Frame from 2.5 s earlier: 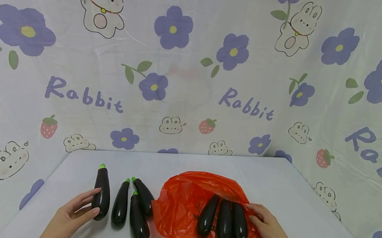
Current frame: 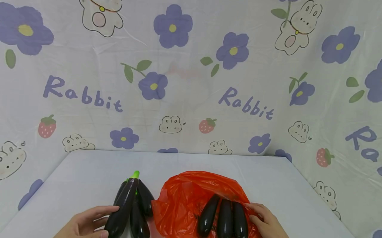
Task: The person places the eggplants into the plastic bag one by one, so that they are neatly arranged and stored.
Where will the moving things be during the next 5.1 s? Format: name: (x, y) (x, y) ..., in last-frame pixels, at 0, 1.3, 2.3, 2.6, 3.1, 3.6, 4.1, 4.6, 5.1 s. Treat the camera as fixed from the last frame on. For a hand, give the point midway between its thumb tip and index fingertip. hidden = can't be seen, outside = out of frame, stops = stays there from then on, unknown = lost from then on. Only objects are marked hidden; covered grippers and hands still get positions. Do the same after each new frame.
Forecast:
dark purple eggplant: (122, 208) (151, 207) (175, 212) (178, 214) (186, 215) (188, 211) (195, 201) stops
left hand: (123, 207) (151, 200) (174, 206) (178, 207) (185, 206) (191, 203) (199, 194) (202, 197) (202, 198)

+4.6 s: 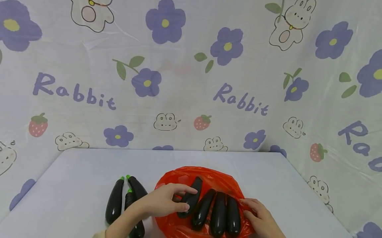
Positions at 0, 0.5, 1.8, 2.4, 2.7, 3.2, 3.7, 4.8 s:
dark purple eggplant: (191, 198) (192, 198) (192, 206) stops
left hand: (197, 194) (197, 195) (197, 200) (191, 195) (183, 192) (146, 189) (120, 190) (126, 197)

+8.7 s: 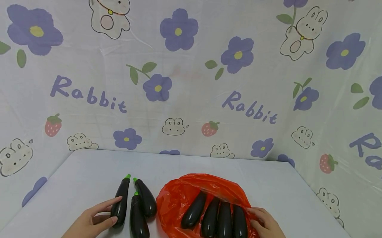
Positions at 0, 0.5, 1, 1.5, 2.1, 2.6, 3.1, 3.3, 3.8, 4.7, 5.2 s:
dark purple eggplant: (120, 203) (120, 201) (120, 200) (122, 197) (125, 196) (129, 198) (135, 200) (145, 201) (166, 212) (180, 205) (183, 201)
left hand: (130, 199) (129, 197) (129, 196) (130, 195) (131, 194) (133, 195) (139, 197) (147, 196) (166, 204) (184, 196) (189, 194)

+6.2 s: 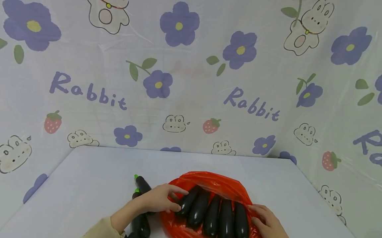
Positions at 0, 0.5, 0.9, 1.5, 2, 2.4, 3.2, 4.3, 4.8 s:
left hand: (189, 194) (188, 196) (188, 197) (184, 196) (150, 186) (141, 194) (140, 196) (144, 200) (146, 200)

